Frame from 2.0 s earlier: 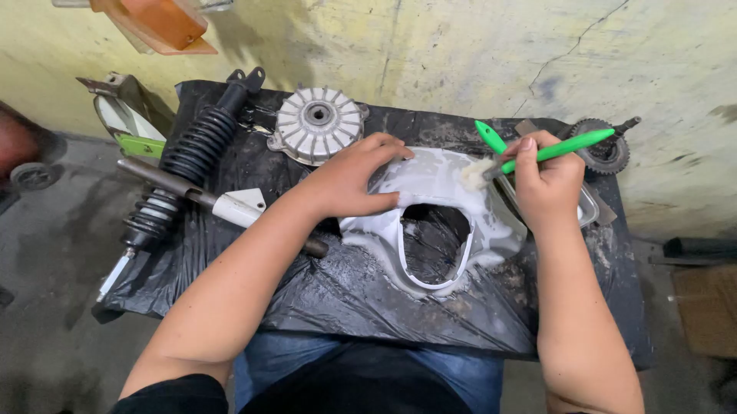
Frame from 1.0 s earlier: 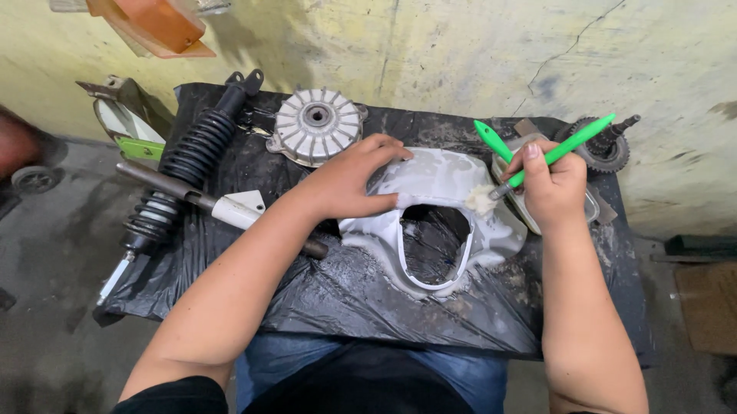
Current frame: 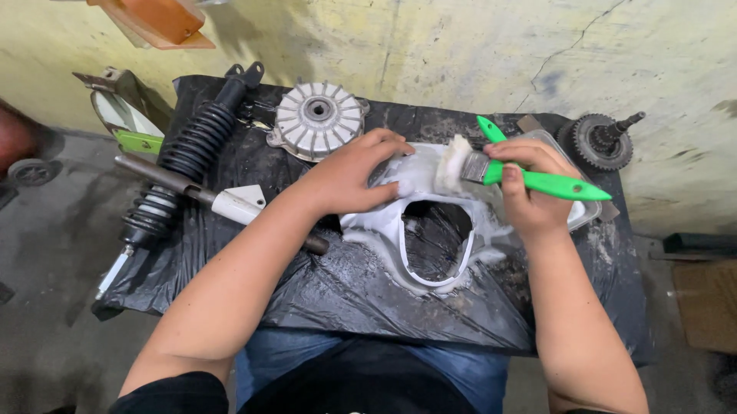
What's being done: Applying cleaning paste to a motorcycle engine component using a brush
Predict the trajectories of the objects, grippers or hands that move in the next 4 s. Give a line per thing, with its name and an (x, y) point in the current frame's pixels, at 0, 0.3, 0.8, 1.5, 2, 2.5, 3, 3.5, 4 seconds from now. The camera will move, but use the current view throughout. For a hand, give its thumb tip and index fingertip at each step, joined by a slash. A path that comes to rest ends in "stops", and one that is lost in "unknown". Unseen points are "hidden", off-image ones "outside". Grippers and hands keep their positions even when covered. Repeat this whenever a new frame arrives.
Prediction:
green-handled paintbrush: (518, 178) (497, 185) (464, 193) (451, 203) (449, 203) (452, 206) (476, 210) (532, 169) (537, 159)
small white scrap: (405, 181) (403, 172) (408, 172) (407, 176) (405, 175) (402, 173) (391, 148) (374, 151) (363, 148)
left hand: (397, 190)/(412, 152) (394, 177)/(409, 149) (398, 178)/(396, 153) (398, 182)/(397, 152) (394, 178)/(395, 148) (392, 176)/(396, 147) (383, 155)/(388, 135) (369, 151)/(388, 134) (363, 147)/(370, 141)
right hand: (504, 164)/(491, 158) (477, 175)/(471, 164) (444, 198)/(442, 182) (434, 206)/(430, 192) (431, 213)/(429, 196) (430, 214)/(429, 195) (453, 213)/(441, 194) (530, 150)/(498, 158) (540, 137)/(503, 145)

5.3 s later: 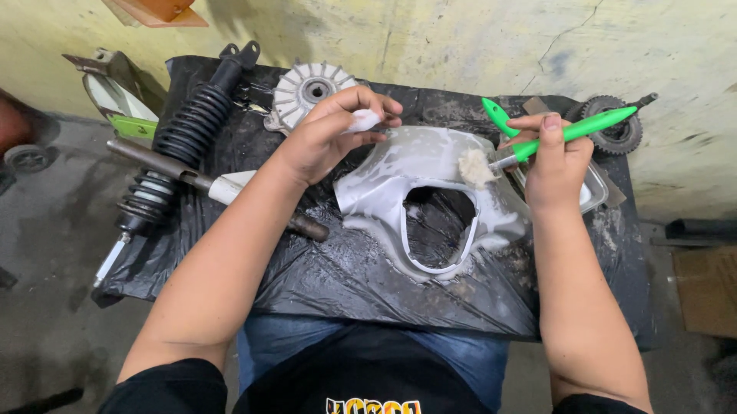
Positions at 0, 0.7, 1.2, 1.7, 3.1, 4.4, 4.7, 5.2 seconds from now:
green-handled paintbrush: (546, 140) (545, 140) (546, 138) (544, 137) (536, 135) (531, 134) stops
small white scrap: (364, 120) (369, 126) (371, 127) (374, 129) (384, 124) (388, 129) stops
left hand: (363, 120)/(381, 117) (369, 126)/(382, 121) (370, 130)/(387, 110) (375, 132)/(389, 115) (387, 128)/(389, 112) (387, 136)/(399, 110) (388, 138)/(399, 111) (386, 135)/(401, 118)
right hand: (553, 117)/(514, 121) (550, 119)/(512, 121) (547, 116)/(521, 114) (544, 117)/(518, 116) (535, 116)/(514, 110) (527, 118)/(511, 112) stops

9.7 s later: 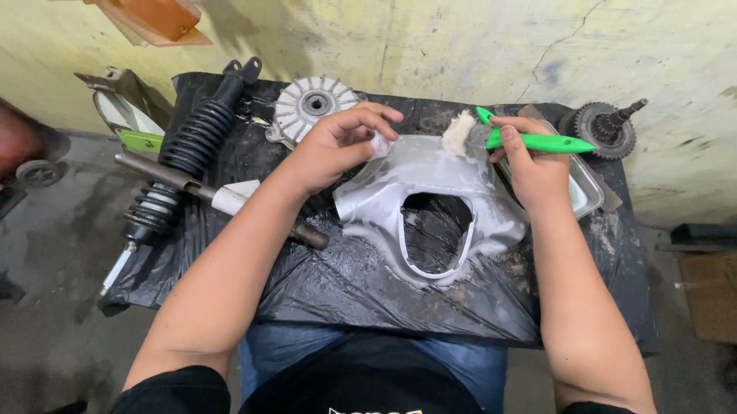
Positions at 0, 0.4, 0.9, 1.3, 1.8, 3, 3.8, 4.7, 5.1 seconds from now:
green-handled paintbrush: (516, 140) (514, 142) (513, 142) (512, 141) (513, 141) (504, 166) (502, 153) stops
small white scrap: (379, 144) (381, 151) (375, 136) (382, 139) (379, 141) (389, 149) (371, 123) (376, 122) (382, 132)
left hand: (380, 148)/(392, 135) (385, 155)/(397, 119) (378, 134)/(395, 131) (385, 144)/(391, 138) (382, 144)/(391, 136) (387, 156)/(395, 142) (373, 131)/(387, 121) (376, 122)/(357, 143) (386, 131)/(347, 163)
right hand: (510, 127)/(495, 122) (507, 128)/(492, 124) (505, 129)/(491, 123) (506, 127)/(492, 123) (504, 129)/(493, 122) (492, 148)/(470, 163) (485, 140)/(477, 138) (488, 144)/(475, 148) (488, 143)/(475, 147)

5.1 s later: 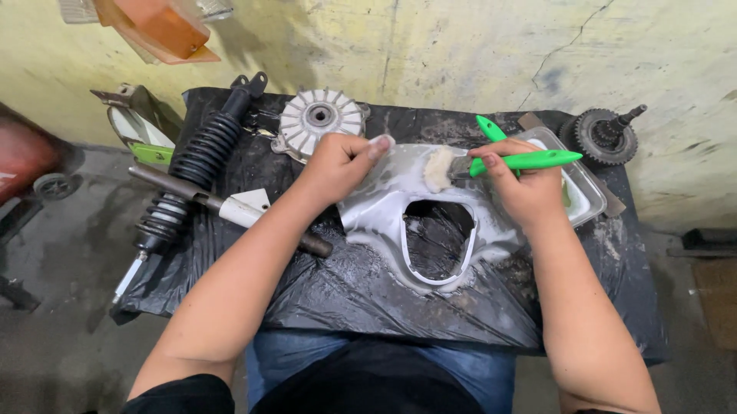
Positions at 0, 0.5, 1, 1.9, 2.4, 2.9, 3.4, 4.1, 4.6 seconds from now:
green-handled paintbrush: (501, 164) (502, 164) (501, 162) (501, 163) (500, 163) (501, 163) (501, 164) (500, 163) (514, 152)
small white scrap: (382, 143) (332, 93) hidden hidden hidden hidden hidden hidden hidden
left hand: (387, 142)/(350, 173) (338, 116)/(346, 80) (345, 133)/(369, 154) (347, 119)/(347, 159) (362, 141)/(383, 148) (375, 145)/(354, 178) (390, 152)/(392, 145) (381, 145)/(397, 144) (388, 149)/(398, 146)
right hand: (486, 152)/(474, 156) (485, 153)/(471, 155) (487, 153)/(472, 153) (485, 152)/(471, 152) (484, 153)/(471, 153) (484, 153)/(471, 152) (484, 155)/(471, 152) (485, 153)/(470, 152) (506, 139)/(492, 142)

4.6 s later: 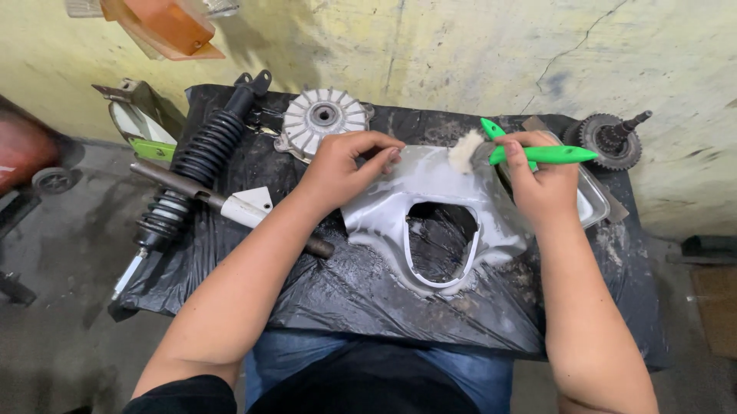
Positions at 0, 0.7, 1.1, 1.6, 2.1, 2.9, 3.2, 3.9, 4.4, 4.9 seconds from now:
green-handled paintbrush: (521, 154) (511, 161) (520, 162) (514, 161) (521, 158) (513, 175) (525, 174) (519, 172) (529, 172) (537, 178)
left hand: (393, 149)/(404, 146) (377, 141)/(401, 142) (391, 146)/(399, 151) (396, 152)/(399, 150) (370, 140)/(364, 159) (395, 157)/(400, 149) (395, 159)/(407, 147) (409, 189)/(413, 159) (411, 220)/(420, 156) (410, 223)/(421, 157)
right hand: (512, 141)/(498, 143) (496, 150)/(488, 149) (508, 149)/(491, 155) (498, 151)/(487, 150) (509, 146)/(493, 150) (495, 160)/(485, 165) (511, 154)/(493, 170) (503, 159)/(505, 164) (514, 156)/(517, 175) (522, 159)/(512, 175)

